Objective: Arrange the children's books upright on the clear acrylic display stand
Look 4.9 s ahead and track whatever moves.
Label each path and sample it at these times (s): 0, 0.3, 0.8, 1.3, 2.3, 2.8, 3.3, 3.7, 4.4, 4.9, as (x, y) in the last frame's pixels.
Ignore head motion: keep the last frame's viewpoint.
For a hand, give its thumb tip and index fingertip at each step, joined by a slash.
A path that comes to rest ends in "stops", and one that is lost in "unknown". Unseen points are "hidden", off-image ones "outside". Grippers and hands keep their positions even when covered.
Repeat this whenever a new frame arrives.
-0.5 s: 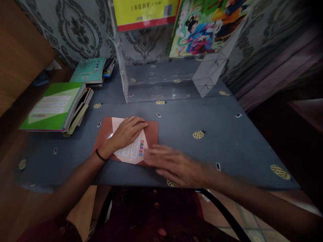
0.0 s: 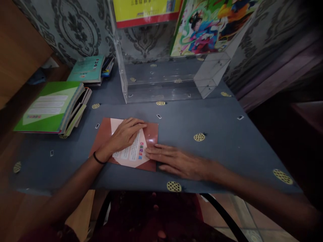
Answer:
brown-bordered picture puzzle book: (126, 144) (126, 144) (126, 145) (130, 144) (121, 131) (101, 124) (116, 74) (123, 41) hidden outside
left hand: (139, 129)/(148, 126) (142, 130)/(148, 124) (143, 145)/(137, 123) (125, 152)/(122, 132) (97, 127)/(101, 134) (70, 102)/(81, 102) (68, 39)/(81, 56) (69, 2)/(84, 27) unknown
right hand: (159, 167)/(143, 153) (157, 137)/(148, 124) (156, 139)/(147, 124) (155, 139)/(147, 124) (146, 141)/(142, 135) (114, 117)/(114, 118) (131, 55)/(133, 64) (145, 19)/(140, 21) unknown

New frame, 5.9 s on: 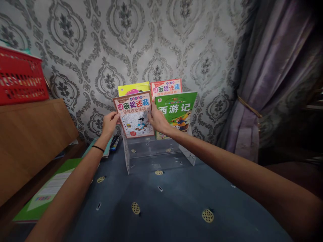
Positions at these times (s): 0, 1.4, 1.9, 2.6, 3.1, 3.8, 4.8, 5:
brown-bordered picture puzzle book: (135, 117) (136, 118) (137, 116) (134, 95) (165, 102) (171, 103) (171, 107) (168, 105)
left hand: (120, 114)/(121, 116) (122, 114)/(122, 117) (122, 112)/(122, 114) (115, 92)/(114, 97) (149, 98)/(147, 104) (158, 100)/(155, 106) (161, 128)/(157, 124) (160, 128)/(157, 127)
right hand: (148, 114)/(146, 102) (149, 123)/(141, 119) (173, 115)/(167, 112) (178, 112)/(173, 105) (181, 117)/(178, 110) (185, 119)/(185, 115) (183, 121)/(186, 120) (183, 121)/(186, 119)

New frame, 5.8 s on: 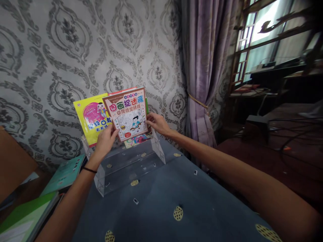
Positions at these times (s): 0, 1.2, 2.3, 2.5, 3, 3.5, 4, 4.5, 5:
brown-bordered picture puzzle book: (128, 116) (133, 121) (134, 122) (133, 123) (131, 122) (131, 123) (131, 123) (131, 114) (129, 113)
left hand: (119, 130)/(117, 132) (123, 131)/(120, 137) (119, 132)/(119, 128) (118, 135)/(120, 125) (120, 136)/(121, 128) (118, 126)/(117, 127) (115, 119)/(114, 120) (114, 109)/(113, 111) (111, 106)/(109, 109)
right hand: (145, 122)/(146, 120) (148, 118)/(148, 117) (146, 119)/(148, 119) (143, 120)/(148, 119) (139, 121)/(146, 120) (140, 114)/(144, 114) (140, 113)/(142, 112) (143, 104)/(146, 105) (143, 103)/(146, 104)

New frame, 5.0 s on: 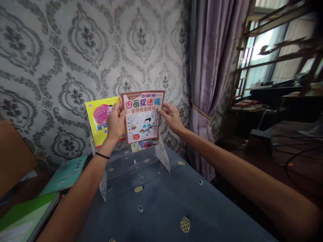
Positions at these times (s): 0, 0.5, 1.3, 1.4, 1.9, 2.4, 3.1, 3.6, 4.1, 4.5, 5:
brown-bordered picture puzzle book: (142, 118) (144, 145) (124, 165) (115, 160) (96, 102) (102, 114) (106, 121) stops
left hand: (126, 110)/(124, 113) (129, 134)/(124, 139) (109, 158)/(111, 151) (99, 150)/(102, 144) (75, 94)/(74, 92) (84, 109)/(84, 108) (90, 115)/(89, 114) (91, 117)/(91, 119) (96, 124)/(94, 123) stops
right hand: (157, 110)/(158, 111) (155, 131)/(157, 134) (132, 149)/(138, 148) (125, 144)/(130, 142) (106, 92)/(110, 90) (111, 106)/(114, 103) (116, 112)/(117, 110) (122, 115)/(120, 116) (120, 112)/(119, 112) stops

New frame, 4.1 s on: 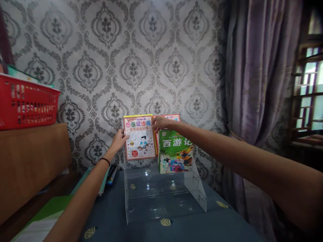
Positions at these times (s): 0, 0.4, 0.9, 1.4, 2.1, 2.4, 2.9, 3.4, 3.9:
left hand: (129, 136)/(127, 135) (130, 137)/(127, 138) (130, 137)/(128, 137) (130, 139)/(129, 139) (132, 140)/(129, 140) stops
right hand: (153, 129)/(152, 129) (151, 128)/(151, 129) (154, 128)/(153, 129) (171, 160)/(169, 164) (159, 236)/(156, 238) (157, 236)/(159, 241) stops

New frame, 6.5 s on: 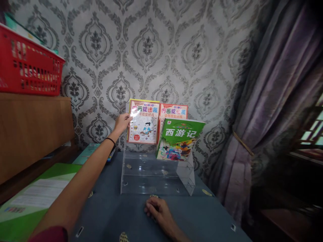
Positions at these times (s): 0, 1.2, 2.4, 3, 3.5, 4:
teal book: (89, 153) (89, 153) (95, 153) (96, 148) (96, 146) (96, 153)
left hand: (133, 118)/(130, 120) (137, 126)/(132, 125) (99, 167)/(98, 157) (94, 154)/(94, 153) (96, 150)/(96, 150) (90, 170)/(89, 164)

